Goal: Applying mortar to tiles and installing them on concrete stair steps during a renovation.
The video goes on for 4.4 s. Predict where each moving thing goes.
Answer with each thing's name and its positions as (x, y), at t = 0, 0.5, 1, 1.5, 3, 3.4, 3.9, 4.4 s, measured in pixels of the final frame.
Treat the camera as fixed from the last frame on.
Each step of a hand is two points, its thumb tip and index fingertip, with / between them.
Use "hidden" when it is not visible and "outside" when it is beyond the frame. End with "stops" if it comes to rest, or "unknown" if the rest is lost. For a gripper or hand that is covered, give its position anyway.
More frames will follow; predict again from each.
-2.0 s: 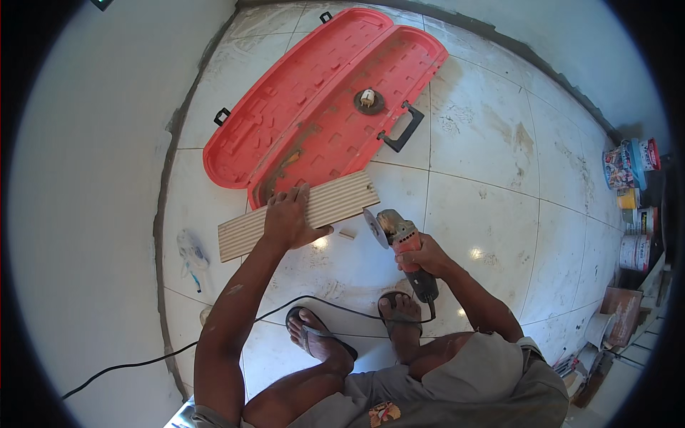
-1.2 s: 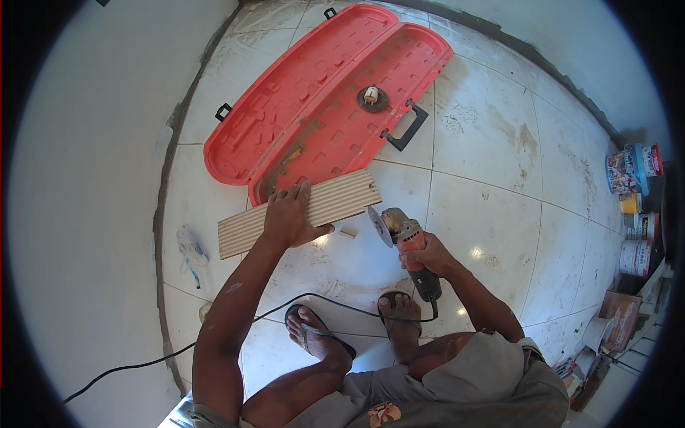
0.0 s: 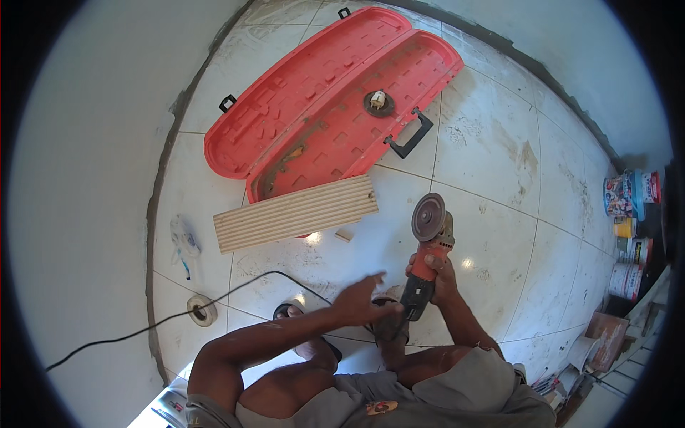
ribbed wood-look tile: (296, 214) (296, 214) (296, 214) (297, 215) (473, 268) hidden hidden hidden
red angle grinder: (427, 257) (417, 228) (309, 198) (191, 191) (191, 197) stops
left hand: (399, 311)/(383, 274) (429, 286)/(416, 261) (341, 248)/(321, 237) (213, 206)/(200, 218) (231, 372)/(238, 369) outside outside outside
right hand: (429, 257)/(420, 251) (455, 230)/(411, 222) (349, 239)/(342, 226) (320, 238)/(310, 198) (503, 284)/(509, 285) unknown

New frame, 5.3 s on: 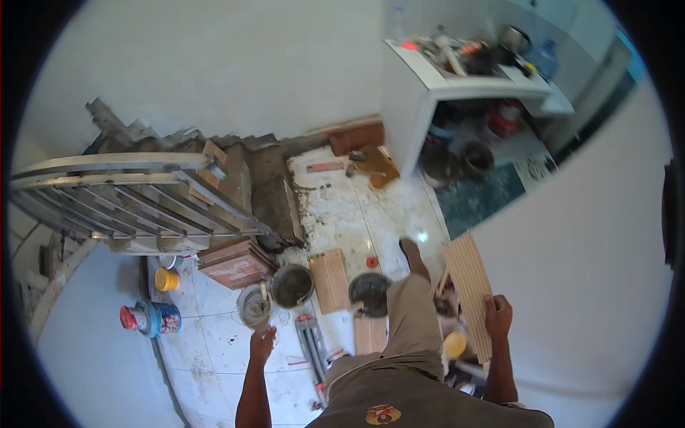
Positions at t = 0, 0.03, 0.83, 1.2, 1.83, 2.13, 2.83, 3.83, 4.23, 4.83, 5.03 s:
ribbed wood-look tile: (471, 296) (469, 282) (375, 126) (314, 156) (297, 194) (290, 205) (283, 213) stops
left hand: (271, 330)/(271, 332) (274, 331)/(274, 334) (384, 155)/(383, 166) (321, 172)/(319, 186) (300, 205)/(301, 214) (293, 223)/(287, 231) (299, 237)/(293, 240) (301, 238)/(297, 241) (300, 239)/(295, 240) (301, 244)/(298, 244) (302, 246)/(296, 246)
right hand: (487, 299)/(490, 306) (482, 282)/(486, 289) (384, 124)/(384, 131) (323, 139)/(307, 120) (306, 186)/(290, 194) (299, 197)/(284, 203) (292, 204)/(276, 209) (292, 205)/(276, 209) (292, 205)/(277, 210) (292, 203)/(274, 207) (286, 188)/(269, 188)

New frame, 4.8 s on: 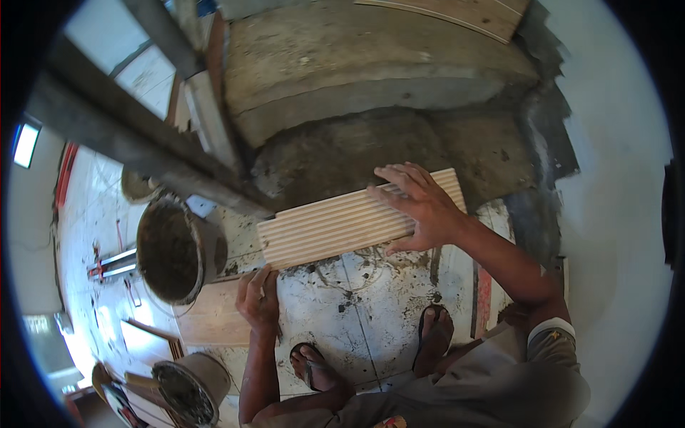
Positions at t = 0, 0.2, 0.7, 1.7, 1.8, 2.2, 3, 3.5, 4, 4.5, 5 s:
left hand: (271, 274)/(265, 267) (266, 274)/(260, 262) (265, 274)/(261, 261) (275, 273)/(266, 261) (276, 273)/(267, 261) (274, 271)/(268, 263) (274, 272)/(270, 267) (271, 272)/(267, 267) (271, 271)/(266, 268) (266, 274)/(260, 267) (256, 261)/(262, 269)
right hand: (392, 245)/(374, 190) (441, 224)/(438, 166) (461, 224)/(460, 200) (461, 221)/(462, 196) (458, 223)/(460, 196) (454, 223)/(457, 196) (454, 222)/(457, 198) (451, 223)/(457, 198) (450, 223)/(455, 198) (448, 226)/(455, 200) (452, 203)/(456, 211)

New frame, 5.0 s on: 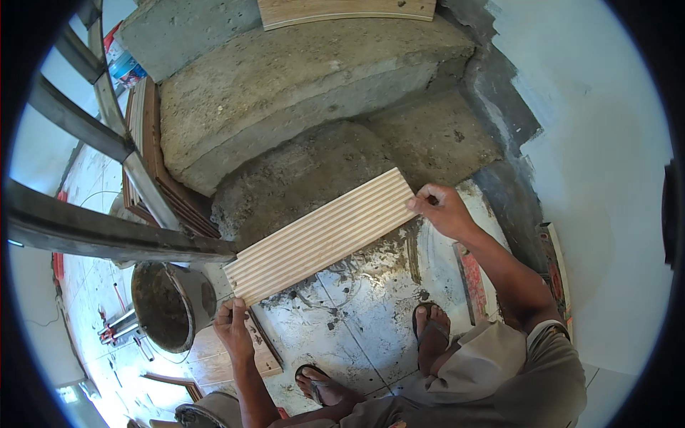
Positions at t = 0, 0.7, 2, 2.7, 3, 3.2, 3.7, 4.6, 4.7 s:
ribbed wood-look tile: (322, 236) (317, 286) outside outside outside outside outside outside outside
pointed trowel with pale wooden handle: (171, 426) (171, 426) (171, 426) (199, 423) (193, 427) (186, 423) (199, 423) (214, 424) (214, 424)
mortar-caked trowel with wooden handle: (135, 244) (135, 244) (135, 244) (135, 244) (135, 244) (135, 244) (135, 244) (141, 231) (135, 229)
left hand: (234, 299)/(243, 305) (214, 359)/(212, 350) outside outside outside outside outside outside outside
right hand: (409, 201)/(417, 207) (457, 219)/(445, 203) (182, 419)/(170, 418) outside/(213, 427) (205, 420)/(196, 413) (203, 418)/(189, 410) (218, 421)/(205, 412) (147, 233)/(148, 222) (140, 231)/(142, 218)

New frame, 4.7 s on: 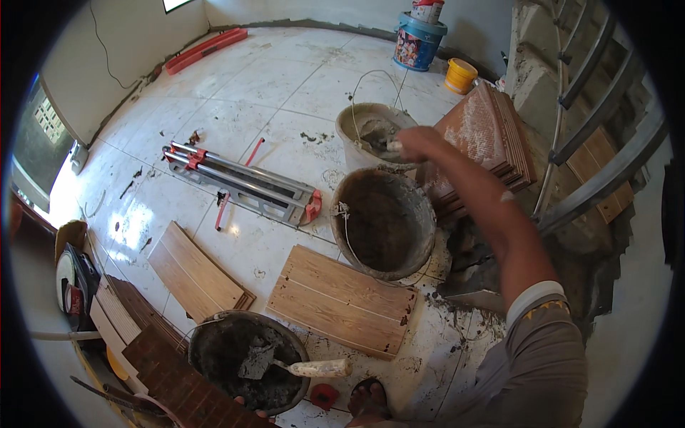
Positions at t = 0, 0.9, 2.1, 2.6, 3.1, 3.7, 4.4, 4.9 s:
ribbed wood-look tile: (184, 385) (216, 410) (236, 418) (235, 417) (232, 423) (213, 399) (173, 328) outside
pointed trowel with pale wooden handle: (291, 366) (291, 366) (261, 366) (275, 365) (270, 369) (277, 376) (286, 387) (286, 387)
mortar-caked trowel with wooden handle: (391, 144) (410, 164) (410, 164) (410, 164) (410, 164) (410, 164) (410, 164) hidden
left hand: (202, 417)/(223, 378) outside/(228, 403) outside/(242, 406) outside/(239, 407) outside/(225, 407) (348, 313)/(358, 277) (138, 391)/(204, 333) outside
right hand: (403, 153)/(407, 147) (365, 214)/(361, 197) (299, 387)/(288, 371) (291, 399)/(289, 392) (274, 414)/(275, 403) (566, 354)/(566, 342) (513, 371)/(513, 369) (278, 301)/(275, 295)

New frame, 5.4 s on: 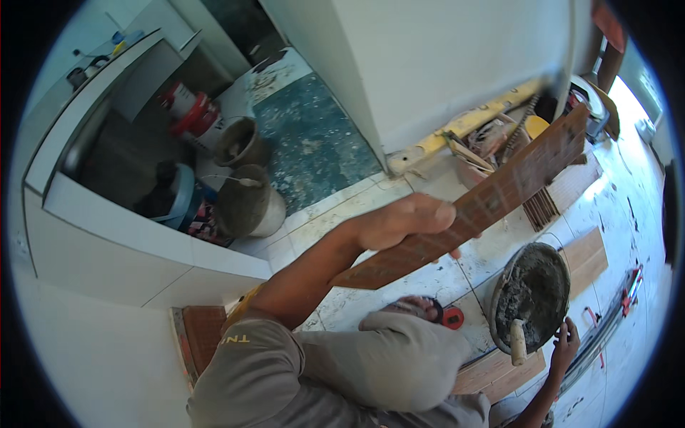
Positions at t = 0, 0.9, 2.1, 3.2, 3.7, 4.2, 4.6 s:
ribbed wood-look tile: (471, 209) (239, 123) (222, 124) (219, 123) (236, 124) (243, 129) (247, 124)
gray water bucket with a brush inside: (241, 144) (241, 144) (241, 144) (309, 124) (335, 169) (353, 205) (377, 225)
left hand: (451, 212)/(470, 232) (213, 135)/(263, 109) (209, 146)/(224, 106) (195, 140)/(223, 102) (192, 120)/(238, 87) (197, 121)/(251, 86) (198, 124)/(257, 84)
right hand: (565, 324)/(567, 318) (340, 154)/(348, 150) (221, 133)/(229, 103) (271, 109)/(278, 120) (308, 127)/(316, 146) (332, 169)/(341, 185) (383, 193)/(394, 204)

